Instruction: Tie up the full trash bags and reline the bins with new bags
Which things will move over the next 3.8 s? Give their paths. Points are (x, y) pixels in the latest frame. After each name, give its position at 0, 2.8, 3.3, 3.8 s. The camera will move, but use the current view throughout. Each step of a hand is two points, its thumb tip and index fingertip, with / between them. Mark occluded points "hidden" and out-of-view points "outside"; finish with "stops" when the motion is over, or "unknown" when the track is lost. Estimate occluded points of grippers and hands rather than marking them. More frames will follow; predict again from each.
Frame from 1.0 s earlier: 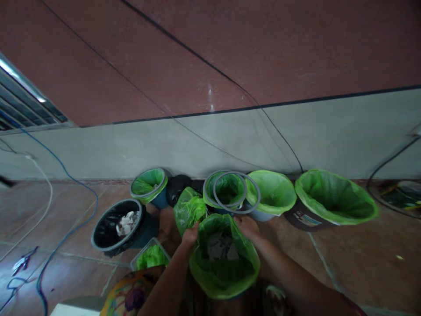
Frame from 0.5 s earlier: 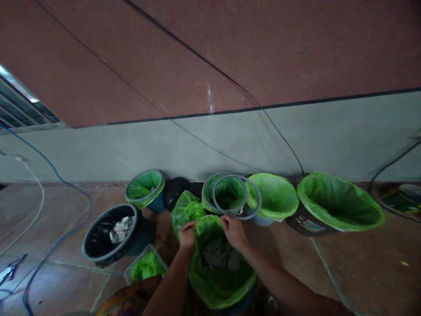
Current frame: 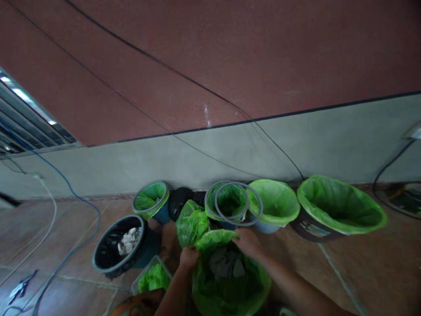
green drawstring trash bag with paper waste: (229, 270) (230, 280) (227, 285) (232, 296)
left hand: (197, 257)/(198, 255) (181, 282)/(180, 268) (179, 262)/(184, 272) (212, 253)/(213, 255)

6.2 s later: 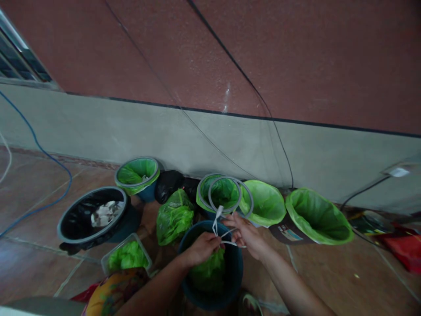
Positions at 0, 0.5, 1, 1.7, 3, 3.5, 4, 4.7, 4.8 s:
left hand: (222, 238)/(223, 252) (215, 244)/(219, 244) (217, 252)/(224, 247) (215, 244)/(214, 248) (210, 238)/(207, 247) (217, 231)/(216, 240) (222, 242)/(222, 251) (216, 239)/(214, 237) (216, 240)/(215, 238)
right hand: (232, 214)/(224, 220) (222, 251)/(223, 260) (219, 245)/(214, 246) (222, 238)/(219, 242) (230, 239)/(227, 242) (226, 239)/(222, 242) (233, 214)/(225, 210) (220, 242)/(219, 247) (220, 243)/(219, 247)

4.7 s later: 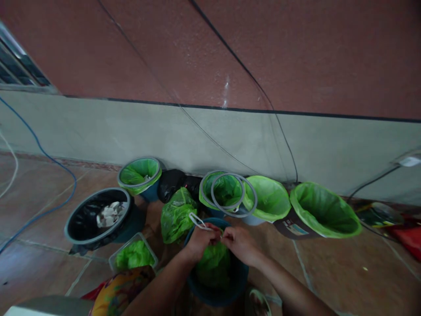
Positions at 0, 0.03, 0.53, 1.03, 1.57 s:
right hand: (224, 239)/(223, 244) (225, 240)/(223, 244) (228, 234)/(222, 233) (219, 234)/(221, 239) (228, 233)/(224, 237)

